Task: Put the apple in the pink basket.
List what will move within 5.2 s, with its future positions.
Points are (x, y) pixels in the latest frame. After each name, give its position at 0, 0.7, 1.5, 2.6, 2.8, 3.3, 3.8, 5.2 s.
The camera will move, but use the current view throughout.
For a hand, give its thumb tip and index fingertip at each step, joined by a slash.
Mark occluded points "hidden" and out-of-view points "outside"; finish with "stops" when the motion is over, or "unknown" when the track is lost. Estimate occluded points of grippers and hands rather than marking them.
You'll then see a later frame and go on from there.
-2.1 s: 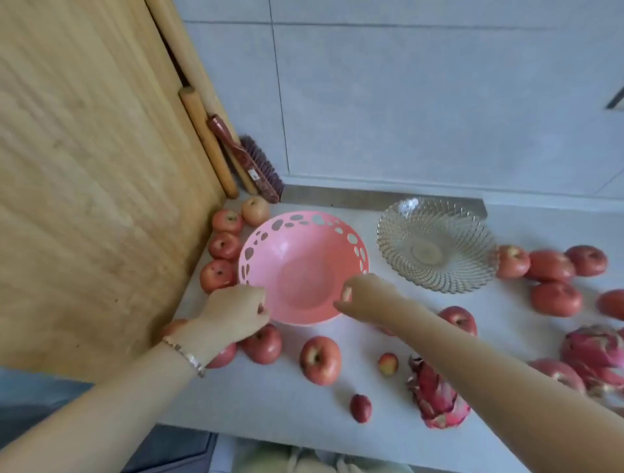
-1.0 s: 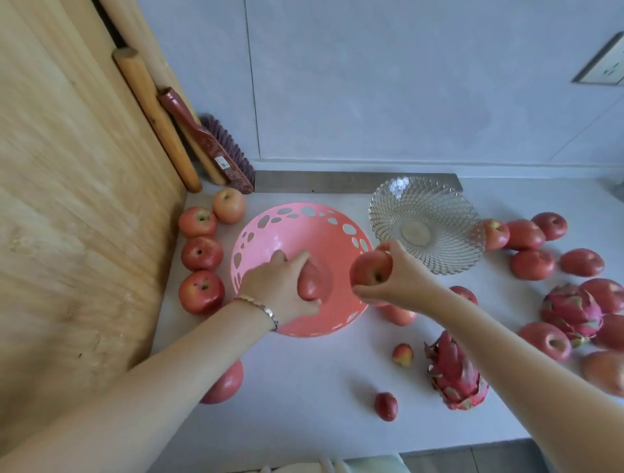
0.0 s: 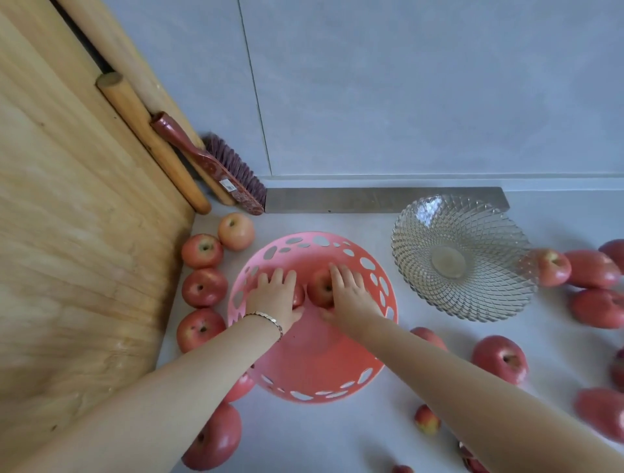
red apple: (427, 341) (421, 352) (300, 331) (293, 340) stops
pinkish red apple: (212, 436) (212, 436) (212, 436) (215, 431) (201, 429) (338, 359) (337, 336) (332, 343)
left hand: (302, 305)/(292, 270) (312, 325)/(322, 292) (238, 330)/(241, 298) (226, 453)/(211, 396) (217, 457)/(196, 406) (342, 376)/(324, 312) (299, 360)/(300, 314) (244, 399)/(238, 349)
right hand: (317, 306)/(332, 259) (401, 373)/(416, 328) (281, 358)/(304, 305) (302, 367)/(305, 337) (295, 371)/(288, 339) (319, 397)/(331, 316) (329, 367)/(340, 309) (316, 357)/(315, 322)

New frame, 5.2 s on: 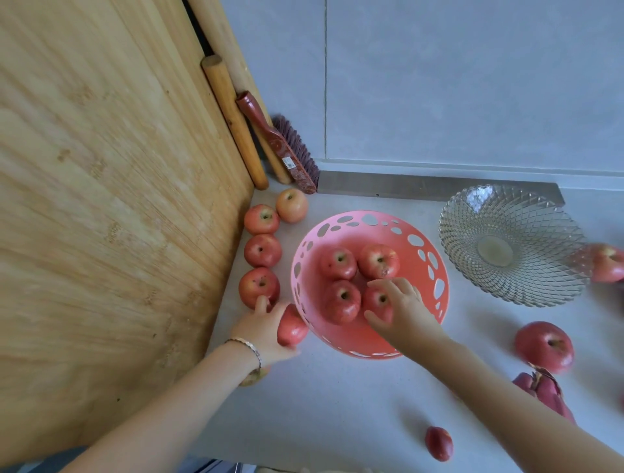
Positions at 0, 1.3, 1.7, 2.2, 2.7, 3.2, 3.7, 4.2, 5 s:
bright red apple: (289, 326) (362, 223) (346, 229) (349, 230) stops
large red apple: (259, 288) (259, 288) (259, 288) (259, 288) (261, 287) (306, 267) (311, 270) (313, 270) (320, 274)
dark red apple: (262, 251) (262, 251) (262, 251) (262, 251) (262, 251) (262, 251) (262, 251) (264, 248) (345, 231)
left hand: (295, 347)/(291, 306) (347, 297)/(330, 248) (349, 303)/(342, 262) (348, 305)/(340, 264) (275, 305)/(259, 265) (331, 271)/(311, 251) (306, 288)/(302, 262) (279, 262)/(263, 233) (335, 300)/(322, 245)
right hand: (365, 314)/(365, 285) (341, 227)/(372, 219) (332, 241)/(346, 212) (337, 248)/(353, 217) (358, 265)/(365, 238) (293, 308)/(294, 238) (304, 299)/(310, 263) (332, 282)/(335, 242) (328, 250)/(343, 216)

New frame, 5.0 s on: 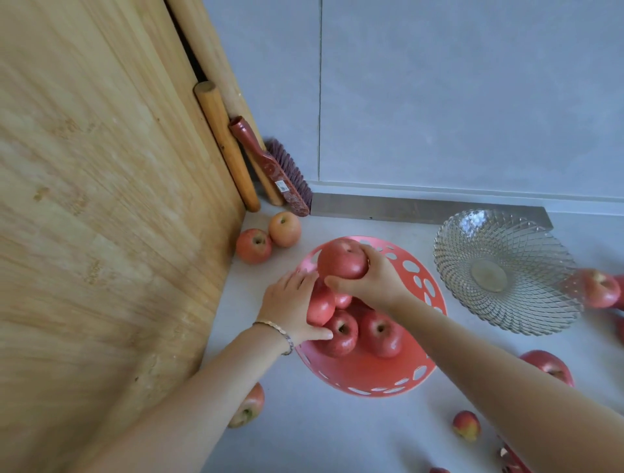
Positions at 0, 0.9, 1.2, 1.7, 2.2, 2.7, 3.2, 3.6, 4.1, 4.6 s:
large red apple: (316, 304) (320, 329) (320, 326) (317, 326) (316, 333) (315, 333) (317, 335) (317, 335) (319, 334) (322, 333)
dark red apple: (342, 261) (310, 275) (312, 278) (315, 279) (316, 283) stops
yellow-green and red apple: (246, 405) (246, 405) (246, 405) (246, 405) (246, 405) (246, 405) (246, 405) (248, 406) (363, 358) (360, 362)
left hand: (331, 332)/(317, 273) (344, 351)/(298, 279) (345, 357)/(298, 278) (332, 364)/(306, 268) (298, 285)/(311, 274) (288, 304)/(308, 276) (270, 306)/(277, 288) (266, 408)/(250, 378) (385, 354)/(349, 329) (322, 351)/(325, 314)
right hand: (325, 281)/(339, 245) (300, 286)/(312, 247) (331, 289)/(329, 260) (312, 330)/(329, 300) (314, 321)/(325, 314) (311, 313)/(335, 281) (325, 313)/(330, 299) (345, 340)/(332, 330) (334, 393)/(348, 304) (341, 381)/(348, 328)

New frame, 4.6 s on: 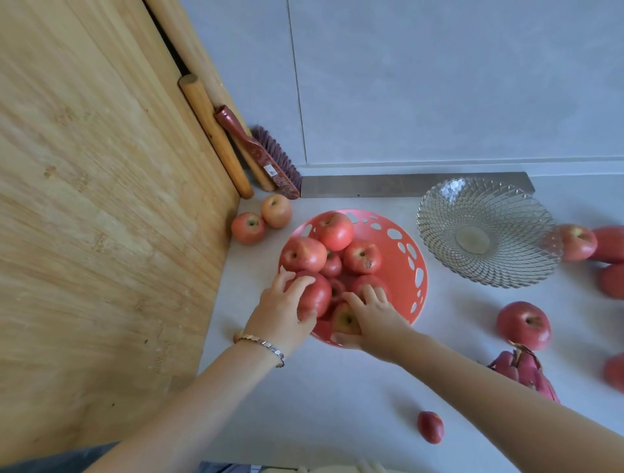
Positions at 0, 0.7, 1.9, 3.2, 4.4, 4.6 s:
red apple with green stem end: (248, 228) (251, 222) (328, 256) (392, 293) (414, 267) (426, 256)
pale yellow apple: (276, 211) (273, 204) (408, 271) hidden (392, 310) (392, 310)
left hand: (311, 310)/(312, 278) (259, 229)/(244, 202) (348, 283)/(334, 226) (407, 319)/(384, 247) (362, 345)/(365, 291) (368, 341)/(374, 282)
right hand: (330, 336)/(336, 292) (279, 205)/(270, 183) (388, 297)/(395, 243) (379, 326)/(380, 263) (400, 275)/(404, 252) (409, 262)/(420, 241)

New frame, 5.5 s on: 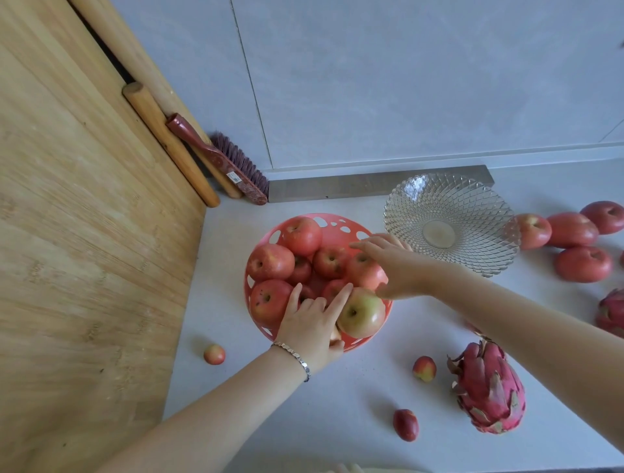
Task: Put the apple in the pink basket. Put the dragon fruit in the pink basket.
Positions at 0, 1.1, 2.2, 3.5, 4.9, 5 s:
deep pink-red apple: (489, 316) (489, 316) (460, 267) (344, 233) stops
pink dragon fruit: (488, 386) (488, 386) (488, 386) (488, 386) (320, 240) (309, 251)
left hand: (337, 342)/(347, 282) (346, 336)/(328, 298) (314, 290)/(309, 274) (305, 280)/(291, 249) (297, 312)/(277, 265) (295, 311)/(277, 264)
right hand: (368, 291)/(348, 243) (353, 333)/(356, 277) (441, 292)/(464, 239) (348, 255)/(352, 212) (294, 240)/(318, 204) (284, 267)/(300, 225)

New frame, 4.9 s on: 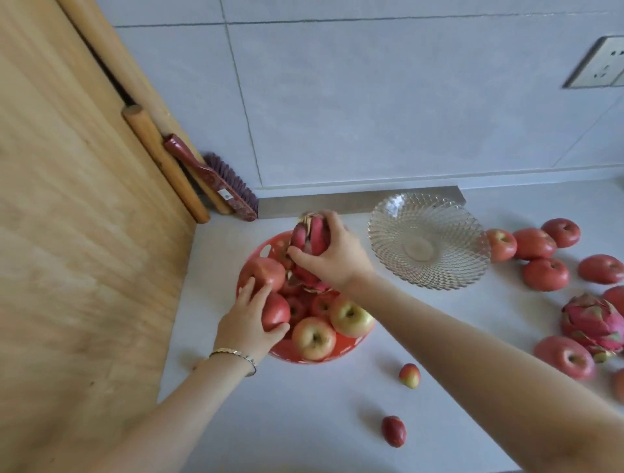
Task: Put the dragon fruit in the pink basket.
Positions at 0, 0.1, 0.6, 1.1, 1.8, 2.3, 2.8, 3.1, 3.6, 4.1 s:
pink dragon fruit: (313, 251) (302, 262) (295, 274) (299, 277) (306, 279) stops
small orange-red plum: (200, 364) (200, 364) (200, 364) (200, 364) (215, 354) (227, 345) (298, 342) (299, 315) stops
small dark red plum: (393, 431) (393, 431) (393, 431) (393, 431) (393, 431) (393, 431) (388, 411) (396, 342) (362, 267) (343, 265)
left hand: (289, 321)/(270, 277) (288, 321)/(271, 275) (288, 320)/(271, 276) (287, 321)/(269, 278) (216, 379)/(214, 365) (238, 345)/(234, 336) (309, 343)/(296, 326) (299, 336)/(297, 311) (299, 333)/(299, 319) (295, 322)/(296, 300)
right hand: (288, 251)/(310, 218) (278, 277)/(292, 238) (295, 300)/(297, 245) (291, 303)/(301, 250) (406, 336)/(412, 321) (400, 381)/(398, 380) (377, 419)/(385, 406) (376, 347)/(392, 337) (347, 274)/(360, 258) (335, 268)/(342, 251)

